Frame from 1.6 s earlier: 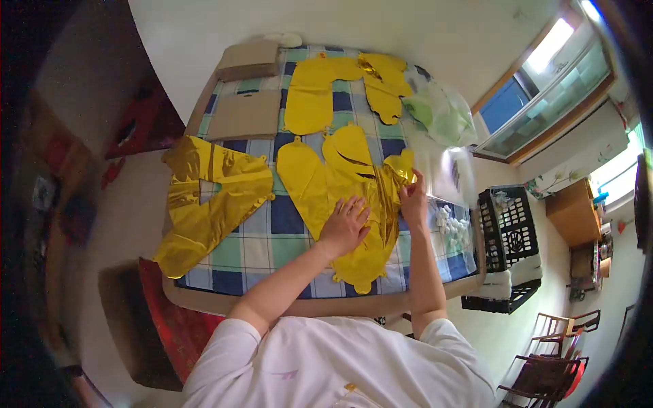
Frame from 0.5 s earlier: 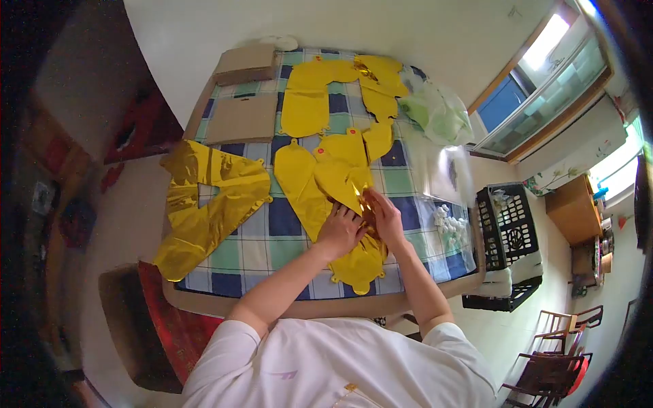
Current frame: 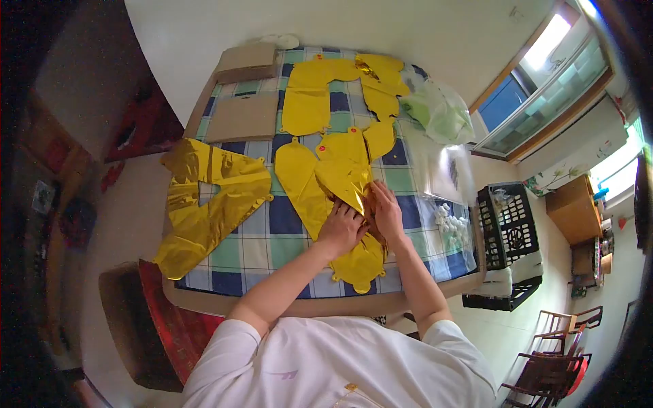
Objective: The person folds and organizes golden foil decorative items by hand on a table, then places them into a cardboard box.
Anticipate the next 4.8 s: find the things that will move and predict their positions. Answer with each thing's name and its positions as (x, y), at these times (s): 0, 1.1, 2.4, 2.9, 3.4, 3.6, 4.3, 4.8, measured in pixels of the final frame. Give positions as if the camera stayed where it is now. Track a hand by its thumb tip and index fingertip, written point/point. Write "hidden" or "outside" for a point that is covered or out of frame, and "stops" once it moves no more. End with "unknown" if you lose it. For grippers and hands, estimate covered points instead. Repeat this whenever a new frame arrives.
left hand: (367, 227)/(363, 211) (334, 174)/(324, 150) (358, 214)/(356, 195) (357, 215)/(354, 195) (340, 197)/(336, 178) (312, 175)/(301, 157) (351, 168)/(348, 152) (344, 169)/(338, 155)
right hand: (378, 198)/(372, 184) (373, 203)/(367, 186) (396, 253)/(379, 243) (388, 214)/(379, 202) (351, 171)/(354, 156) stops

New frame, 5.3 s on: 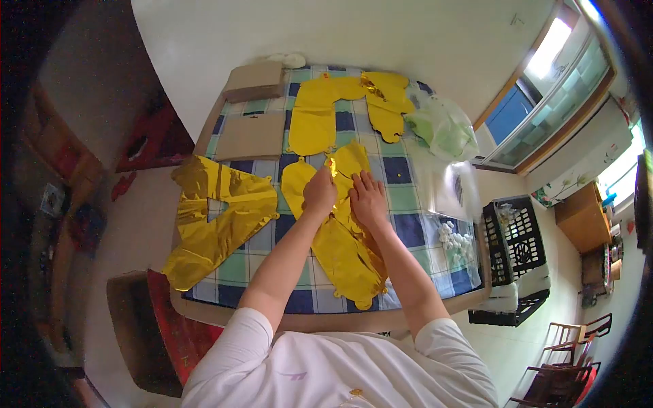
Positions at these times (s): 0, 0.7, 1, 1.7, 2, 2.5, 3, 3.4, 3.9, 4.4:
left hand: (333, 181)/(327, 178) (350, 186)/(330, 164) (340, 187)/(335, 178) (338, 182)/(322, 161) (342, 183)/(333, 166) (345, 187)/(341, 183) (350, 205)/(344, 184) (313, 205)/(302, 186) (346, 207)/(344, 194) (348, 222)/(345, 202)

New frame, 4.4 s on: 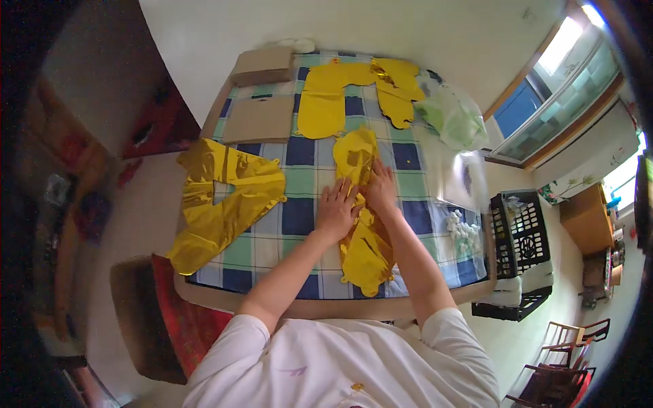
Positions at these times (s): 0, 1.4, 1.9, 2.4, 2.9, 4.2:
left hand: (356, 206)/(354, 186) (343, 261)/(339, 255) (339, 252)/(340, 245) (342, 267)/(347, 242) (349, 212)/(348, 187) (362, 219)/(360, 193)

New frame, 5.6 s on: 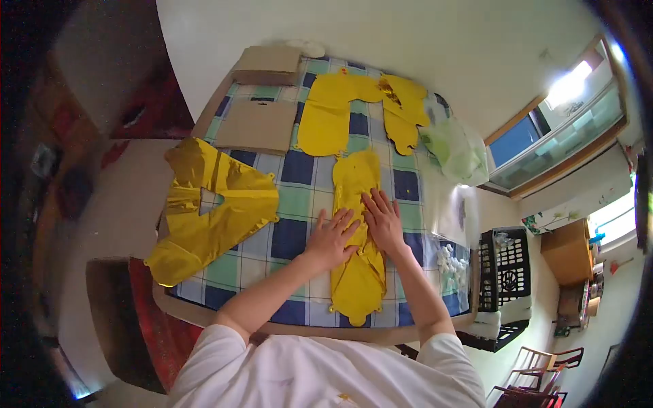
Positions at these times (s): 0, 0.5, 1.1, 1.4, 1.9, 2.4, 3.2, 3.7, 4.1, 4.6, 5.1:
gold foil letter balloon: (358, 237) (357, 238) (362, 237) (362, 237) (362, 237) (362, 237) (362, 237) (363, 213) (371, 216) (368, 276) (362, 278)
brown cardboard sheet with hang slot: (258, 124) (258, 124) (258, 124) (259, 125) (257, 125) (349, 187) (355, 255) stops
left hand: (355, 250)/(357, 221) (354, 248)/(356, 221) (295, 169)/(291, 142) (242, 150)/(250, 141) (246, 149)/(249, 147) (325, 207)/(331, 201) (340, 276)/(347, 256) (337, 273)/(345, 254) (336, 274)/(345, 256) (335, 275)/(342, 253) (334, 265)/(337, 248)
right hand: (367, 214)/(367, 195) (370, 262)/(366, 242) (403, 274)/(409, 256) (399, 275)/(405, 257) (398, 274)/(403, 258) (401, 247)/(400, 230) (391, 269)/(401, 247) (380, 207)/(389, 194) (385, 206)/(386, 199) (373, 229)/(369, 218) (348, 242)/(344, 223)

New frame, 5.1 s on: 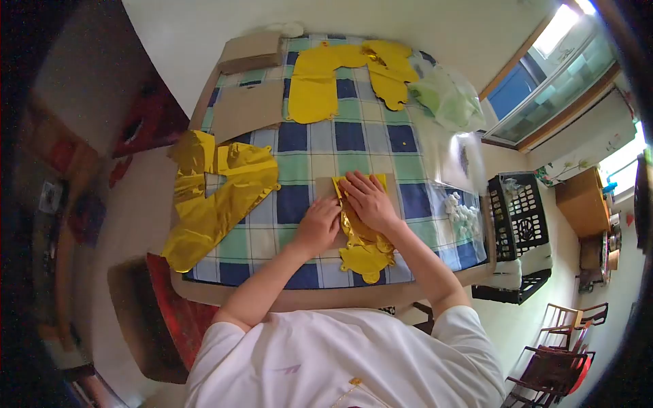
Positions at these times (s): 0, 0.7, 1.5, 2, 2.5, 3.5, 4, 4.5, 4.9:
gold foil letter balloon: (364, 226) (365, 224) (362, 224) (365, 224) (365, 224) (367, 221) (366, 222) (362, 190) (363, 198)
brown cardboard sheet with hang slot: (355, 210) (355, 210) (355, 210) (357, 211) (357, 211) (426, 206) (433, 198) (378, 237) (376, 253)
left hand: (340, 224)/(340, 206) (342, 219)/(343, 202) (342, 219)/(342, 202) (342, 220)/(343, 201) (342, 220)/(343, 202) (342, 220)/(343, 203) (342, 221)/(343, 202) (339, 220)/(345, 201) (339, 210)/(340, 194)
right hand: (350, 198)/(344, 180) (366, 197)/(364, 179) (371, 219)/(370, 199) (390, 217)/(397, 198) (395, 213)/(403, 201) (462, 204)/(461, 207) (469, 206)/(467, 208) (418, 228)/(419, 231) (414, 241)/(417, 243)

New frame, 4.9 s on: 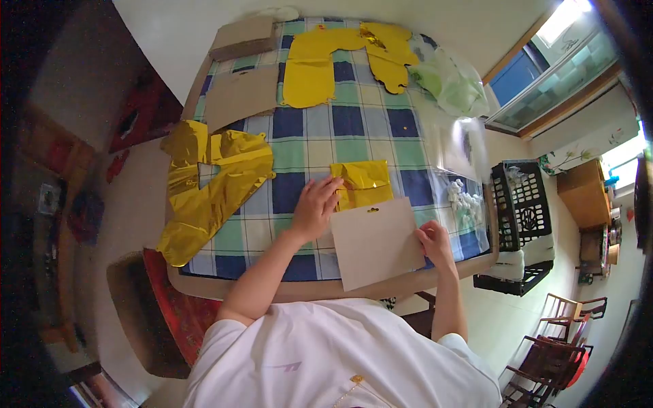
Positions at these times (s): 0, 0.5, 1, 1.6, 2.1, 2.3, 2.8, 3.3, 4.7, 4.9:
gold foil letter balloon: (362, 186) (363, 185) (369, 183) (355, 169) (355, 167) (354, 169) (386, 203) (356, 168) stops
brown cardboard sheet with hang slot: (377, 243) (371, 241) (370, 241) (365, 224) stops
left hand: (337, 198)/(338, 181) (342, 209)/(342, 190) (355, 173)/(353, 161) (354, 149)/(346, 149) (353, 145)/(345, 144) (353, 146)/(345, 143) (371, 208)/(367, 201) (331, 200)/(331, 176) (345, 242)/(351, 224) (347, 246)/(353, 225)
right hand: (416, 230)/(419, 232) (407, 228)/(413, 216) (368, 241)/(365, 220) (363, 224)/(361, 202) (361, 225)/(363, 203) (368, 229)/(367, 209) (367, 231)/(369, 213) (372, 229)/(373, 210) (374, 230)/(373, 210) (383, 213)/(385, 194)

